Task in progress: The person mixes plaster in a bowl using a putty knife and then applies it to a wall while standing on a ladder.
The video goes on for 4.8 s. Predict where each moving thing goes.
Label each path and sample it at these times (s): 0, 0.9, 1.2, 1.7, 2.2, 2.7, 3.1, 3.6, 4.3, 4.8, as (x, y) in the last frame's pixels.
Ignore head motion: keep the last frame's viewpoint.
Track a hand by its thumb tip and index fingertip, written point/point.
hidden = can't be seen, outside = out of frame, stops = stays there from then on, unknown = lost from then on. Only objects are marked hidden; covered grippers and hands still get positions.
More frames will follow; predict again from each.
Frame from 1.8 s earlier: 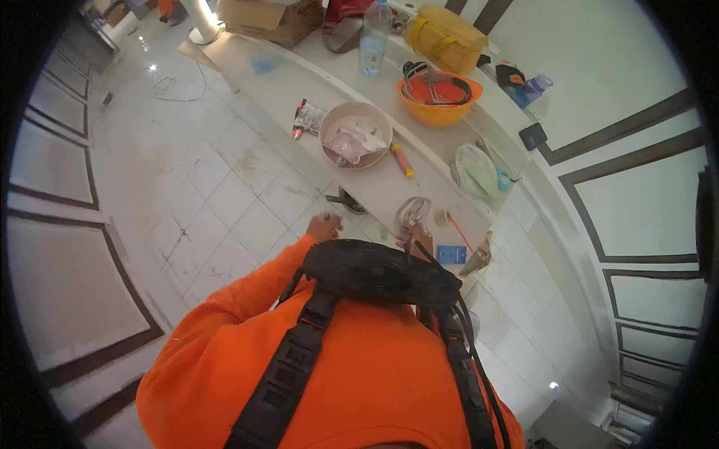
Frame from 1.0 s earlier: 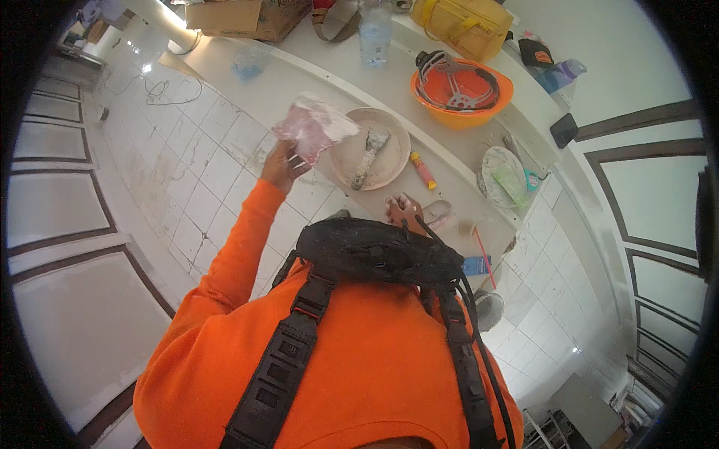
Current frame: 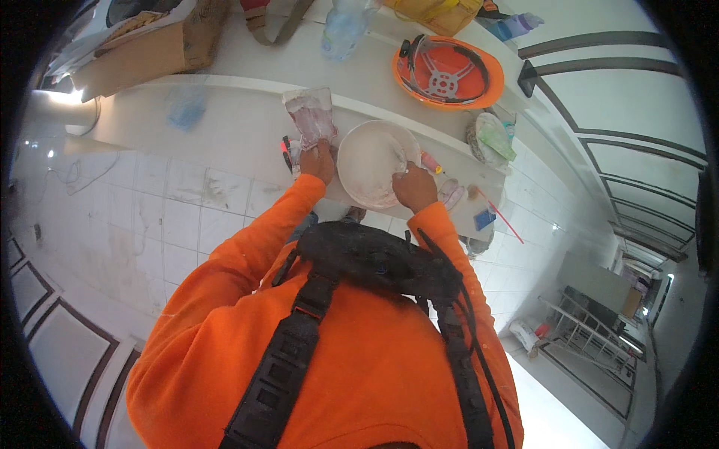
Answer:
pink plastic mixing bowl: (377, 164) (382, 165) (387, 165) (361, 170) (366, 158) (375, 147) (378, 149) (376, 152) (359, 170) (389, 185)
wide pink plaster scraper: (311, 117) (340, 131) (350, 128) (374, 112) (398, 105) (398, 101) (392, 100) (372, 94) (312, 113) (324, 127)
metal putty knife: (399, 159) (398, 170) (398, 176) (381, 142) (402, 159) (388, 179) (400, 170) (396, 177) (348, 211) (413, 208)
left hand: (323, 138)/(330, 140) (344, 150)/(330, 142) (357, 142)/(356, 134) (355, 125)/(366, 108) (373, 116)/(383, 102) (367, 113)/(383, 95) (372, 111)/(384, 95) (359, 111)/(364, 98) (321, 142)/(314, 126) (332, 160)/(336, 146)
right hand: (399, 177)/(407, 173) (398, 188)/(407, 175) (403, 195)/(407, 176) (393, 166)/(383, 143) (415, 176)/(417, 156) (391, 191)/(396, 176) (397, 183)/(405, 176) (397, 191)/(405, 185) (353, 216)/(345, 229) (418, 233)/(413, 225)

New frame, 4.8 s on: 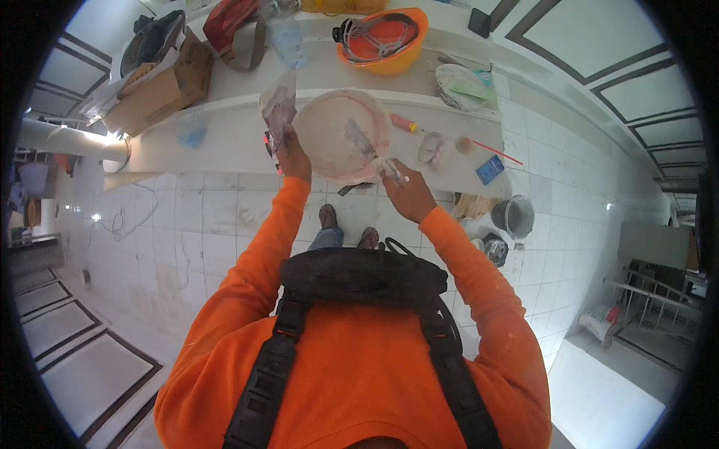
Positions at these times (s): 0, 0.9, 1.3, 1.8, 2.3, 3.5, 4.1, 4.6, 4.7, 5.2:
pink plastic mixing bowl: (343, 136) (371, 154) (406, 193) (492, 270) (519, 310) (566, 256) (566, 261) (532, 249) (523, 244) (515, 244)
wide pink plaster scraper: (279, 107) (318, 120) (362, 152) (473, 228) (533, 266) (569, 226) (568, 236) (534, 229) (527, 226) (521, 227)
metal putty knife: (374, 153) (344, 159) (403, 178) (492, 271) (513, 304) (570, 263) (569, 264) (529, 254) (520, 252) (517, 246)
left hand: (287, 127)/(294, 121) (321, 147)/(328, 136) (354, 162)/(365, 153) (459, 238)/(470, 220) (522, 284)/(528, 265) (570, 236)/(567, 225) (567, 246)/(562, 238) (532, 237)/(529, 231) (522, 233)/(518, 227) (516, 233)/(513, 226)
right hand: (383, 173)/(385, 172) (344, 190)/(348, 181) (395, 208)/(399, 201) (483, 291)/(483, 287) (511, 319)/(512, 314) (568, 271)/(571, 262) (568, 276)/(570, 266) (528, 263)/(530, 256) (522, 261)/(524, 253) (517, 254)/(519, 248)

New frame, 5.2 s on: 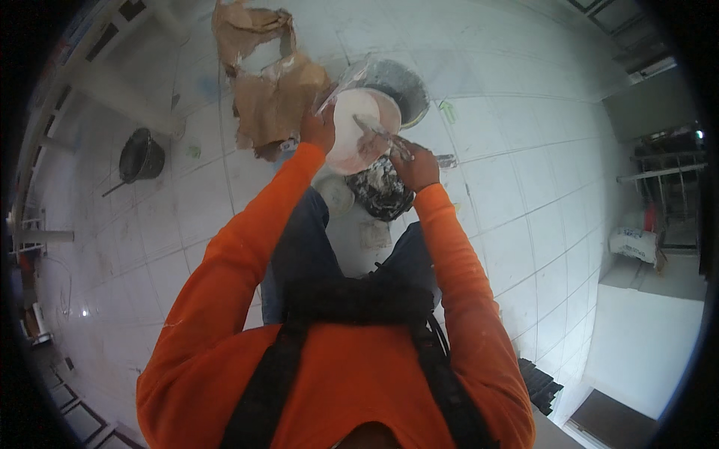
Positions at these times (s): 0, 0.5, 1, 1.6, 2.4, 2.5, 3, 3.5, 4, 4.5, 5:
pink plastic mixing bowl: (362, 129) (364, 130) (347, 145) (339, 149) (328, 154) (329, 155) (329, 156) (322, 158) (323, 163) (330, 168) (371, 141)
wide pink plaster scraper: (344, 84) (357, 77) (336, 97) (337, 115) (305, 130) (306, 131) (334, 109) (333, 111) (336, 120) (345, 132) (348, 91)
metal putty knife: (384, 137) (391, 117) (365, 141) (345, 156) (328, 144) (329, 155) (374, 116) (382, 151) (391, 147) (393, 157) (378, 175)
left hand: (333, 100)/(330, 96) (341, 96)/(344, 84) (322, 114)/(322, 111) (313, 134)/(314, 118) (292, 149)/(294, 136) (295, 148)/(297, 133) (306, 121)/(306, 113) (301, 126)/(306, 114) (298, 139)/(308, 118) (323, 149)/(325, 124) (331, 110)/(331, 101)
right hand: (391, 154)/(397, 140) (393, 139)/(404, 125) (372, 163)/(379, 146) (349, 167)/(353, 155) (325, 160)/(332, 157) (330, 161)/(336, 157) (372, 133)/(369, 111) (381, 158)/(386, 145) (385, 153)/(394, 142) (390, 171)/(398, 155) (379, 192)/(381, 190)

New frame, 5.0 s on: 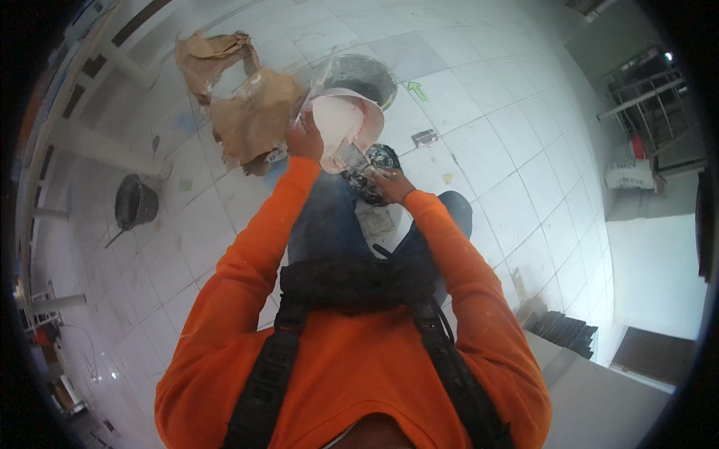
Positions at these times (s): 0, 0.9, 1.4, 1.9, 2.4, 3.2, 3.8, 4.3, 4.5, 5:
pink plastic mixing bowl: (346, 129) (385, 109) (381, 104) (374, 103) (266, 135) (253, 232) stops
wide pink plaster scraper: (315, 92) (364, 77) (362, 77) (363, 77) (218, 133) (345, 159) (359, 160) (346, 161) stops
metal putty knife: (362, 164) (379, 140) (379, 139) (373, 147) (389, 160) (385, 161) (376, 184) (374, 195) (357, 194) (358, 194)
left hand: (304, 112)/(302, 104) (338, 98)/(346, 75) (338, 95)/(348, 68) (341, 87)/(350, 68) (231, 144)/(234, 140) (335, 163)/(332, 164) (355, 164)/(351, 163) (344, 167)/(338, 168) (338, 163)/(336, 167) (336, 161)/(331, 162)
right hand: (366, 179)/(368, 178) (389, 154)/(393, 152) (386, 151)/(389, 149) (382, 160)/(388, 154) (391, 174)/(400, 175) (383, 175)/(384, 175) (374, 198)/(378, 190) (369, 200)/(372, 192) (360, 200)/(360, 197) (363, 201)/(362, 196)

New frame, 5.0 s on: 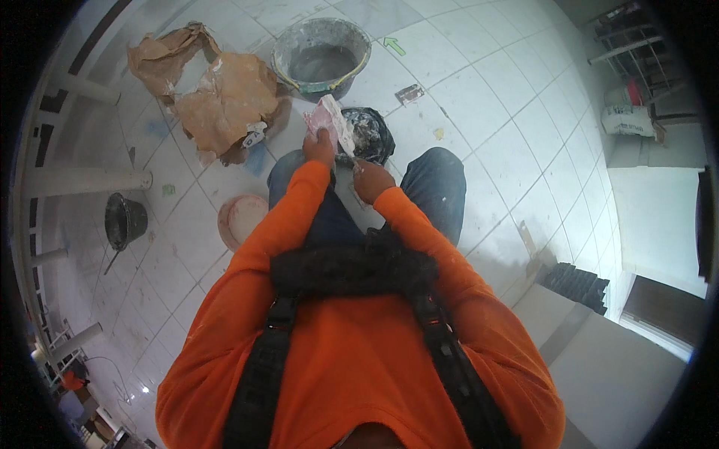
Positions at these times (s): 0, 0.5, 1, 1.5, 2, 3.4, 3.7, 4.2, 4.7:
wide pink plaster scraper: (329, 123) (331, 122) (329, 119) (329, 119) (329, 122) (340, 136) (345, 140) (342, 143) (331, 128)
metal putty knife: (351, 162) (355, 157) (354, 155) (358, 154) (365, 145) (360, 141) (371, 132) (366, 132) (347, 161)
left hand: (322, 129)/(318, 130) (324, 127)/(320, 128) (321, 126)/(318, 126) (322, 124)/(318, 124) (322, 123)/(319, 124) (334, 139)/(330, 142) (341, 137)/(333, 142) (340, 143)/(332, 147) (324, 135)/(318, 138)
right hand: (357, 169)/(355, 163) (364, 169)/(363, 162) (362, 167)/(361, 163) (364, 169)/(362, 165) (374, 157)/(371, 155) (362, 159)/(359, 148) (371, 145)/(368, 139) (368, 144)/(368, 141) (351, 166)/(352, 160)

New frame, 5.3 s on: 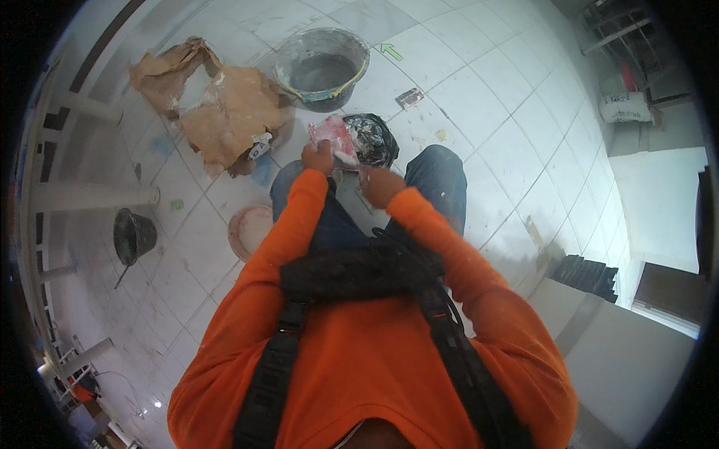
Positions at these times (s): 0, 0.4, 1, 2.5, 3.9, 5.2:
wide pink plaster scraper: (333, 138) (336, 138) (342, 148) (357, 136) (322, 131) (343, 139)
metal putty knife: (355, 167) (363, 166) (360, 123) (394, 94) (354, 162) (369, 146)
left hand: (326, 141)/(319, 144) (328, 140)/(322, 145) (330, 147)/(324, 153) (347, 140)/(348, 141) (324, 143)/(319, 136) (346, 151)/(339, 146)
right hand: (361, 177)/(363, 172) (368, 177)/(368, 172) (365, 133)/(365, 129) (394, 104)/(396, 92) (360, 170)/(358, 161) (381, 157)/(376, 149)

